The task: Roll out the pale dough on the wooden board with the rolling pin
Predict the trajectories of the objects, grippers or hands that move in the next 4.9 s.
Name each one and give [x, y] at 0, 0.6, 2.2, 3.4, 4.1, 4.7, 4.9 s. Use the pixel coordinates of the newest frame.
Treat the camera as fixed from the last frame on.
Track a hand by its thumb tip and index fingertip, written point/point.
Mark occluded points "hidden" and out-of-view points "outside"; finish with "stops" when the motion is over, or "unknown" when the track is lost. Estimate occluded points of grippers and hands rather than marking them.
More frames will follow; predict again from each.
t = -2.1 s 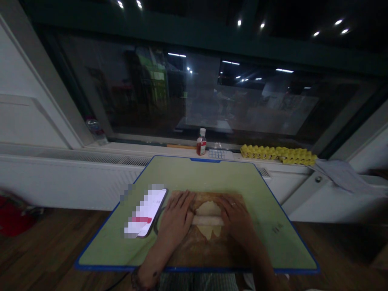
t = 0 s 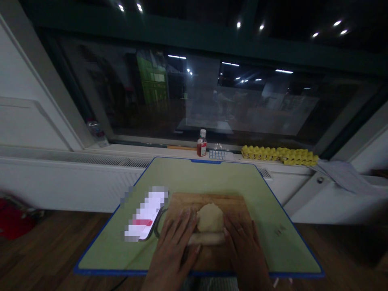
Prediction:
wooden rolling pin: [207, 239] [209, 228] [207, 227] [234, 195] [235, 196] [232, 198] [226, 202]
left hand: [195, 247]/[198, 220] [197, 223]/[198, 206] [198, 221]/[199, 205] [209, 241]/[216, 215] [208, 224]/[202, 203] [208, 242]/[203, 211] [211, 242]/[202, 214]
right hand: [227, 236]/[220, 219] [226, 218]/[219, 206] [224, 217]/[218, 204] [239, 214]/[238, 202] [239, 214]/[239, 201] [237, 215]/[236, 201] [233, 219]/[229, 207]

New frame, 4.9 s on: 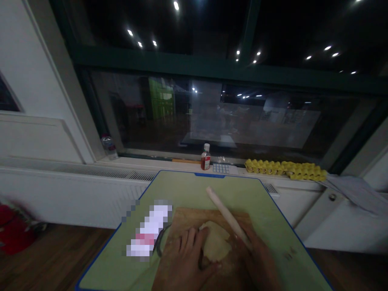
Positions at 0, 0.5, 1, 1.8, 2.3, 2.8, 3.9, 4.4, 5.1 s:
wooden rolling pin: [230, 219] [215, 235] [215, 241] [214, 240] [213, 260] [213, 245] [211, 250] [213, 242] [214, 245]
left hand: [215, 264]/[205, 232] [194, 225]/[197, 214] [200, 229]/[202, 219] [200, 232]/[202, 217] [194, 259]/[199, 238] [196, 229]/[196, 211] [196, 236]/[196, 219] [198, 227]/[197, 212] [201, 230]/[199, 215]
right hand: [239, 238]/[234, 224] [230, 247]/[224, 234] [236, 236]/[230, 224] [233, 233]/[229, 222] [235, 261]/[236, 235] [233, 231]/[231, 219] [232, 238]/[228, 226] [233, 232]/[226, 221] [232, 233]/[228, 221]

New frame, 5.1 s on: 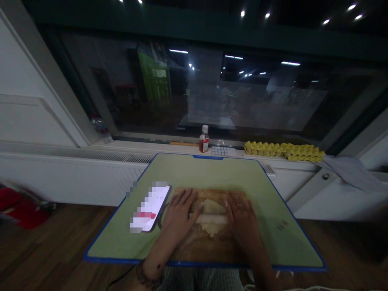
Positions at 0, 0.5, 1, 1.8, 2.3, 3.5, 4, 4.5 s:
wooden rolling pin: [212, 219] [210, 229] [211, 220] [210, 218] [210, 227] [211, 218] [211, 221] [211, 217]
left hand: [199, 207]/[197, 194] [198, 225]/[199, 204] [199, 209]/[199, 197] [197, 205]/[193, 189] [197, 221]/[195, 198] [200, 205]/[195, 187] [203, 226]/[200, 202] [204, 218]/[203, 198]
right hand: [229, 209]/[225, 199] [230, 228]/[227, 212] [229, 211]/[224, 201] [228, 206]/[224, 197] [232, 223]/[226, 205] [233, 210]/[224, 198] [233, 221]/[228, 205] [234, 214]/[225, 203]

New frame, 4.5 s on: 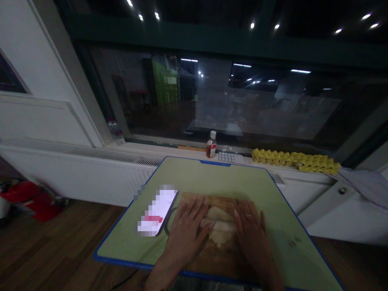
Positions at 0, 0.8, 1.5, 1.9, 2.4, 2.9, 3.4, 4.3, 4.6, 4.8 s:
left hand: [210, 226]/[210, 205] [220, 231]/[216, 207] [223, 247]/[221, 217] [224, 235]/[220, 209] [223, 246]/[221, 216] [224, 244]/[221, 214] [223, 239]/[220, 212] [223, 241]/[220, 213] [225, 226]/[221, 204] [224, 234]/[221, 209]
right hand: [242, 224]/[233, 211] [231, 222]/[226, 212] [231, 232]/[228, 214] [232, 225]/[225, 213] [233, 234]/[227, 216] [231, 231]/[226, 216] [232, 229]/[226, 216] [232, 231]/[226, 214] [232, 217]/[226, 205] [232, 225]/[226, 211]

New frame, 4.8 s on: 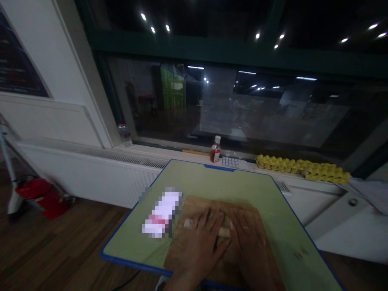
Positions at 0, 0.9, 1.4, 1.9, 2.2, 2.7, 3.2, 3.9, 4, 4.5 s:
wooden rolling pin: [219, 231] [219, 229] [219, 231] [219, 233] [218, 235] [219, 231] [224, 221] [232, 213] [232, 212] [223, 222]
pale flattened dough: [223, 233] [223, 233] [223, 233] [223, 233] [223, 233] [223, 233] [222, 236] [224, 232] [223, 230] [219, 225]
left hand: [227, 241]/[225, 214] [226, 237]/[226, 213] [225, 246]/[226, 218] [225, 251]/[227, 221] [224, 256]/[226, 225] [223, 245]/[227, 219] [220, 250]/[217, 218] [218, 248]/[219, 218] [219, 245]/[218, 216] [218, 232]/[206, 209]
right hand: [236, 232]/[230, 217] [236, 229]/[229, 216] [237, 236]/[229, 222] [236, 238]/[230, 222] [235, 243]/[230, 226] [227, 235]/[228, 219] [237, 231]/[234, 223] [243, 231]/[241, 220] [245, 231]/[242, 220] [237, 235]/[232, 223]

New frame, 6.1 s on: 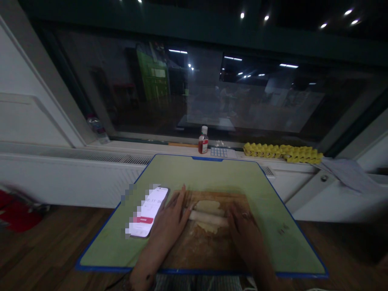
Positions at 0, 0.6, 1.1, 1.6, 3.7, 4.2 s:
wooden rolling pin: [208, 218] [209, 220] [208, 231] [209, 228] [235, 193] [237, 193]
pale flattened dough: [209, 217] [209, 217] [209, 217] [209, 217] [210, 212] [221, 206]
left hand: [190, 205]/[186, 185] [195, 204]/[194, 189] [191, 222]/[191, 201] [190, 218]/[194, 200] [199, 220]/[210, 210] [215, 206]/[214, 208]
right hand: [232, 216]/[227, 207] [235, 211]/[228, 200] [231, 217]/[227, 204] [230, 216]/[226, 203] [237, 208]/[239, 195] [238, 208]/[240, 195]

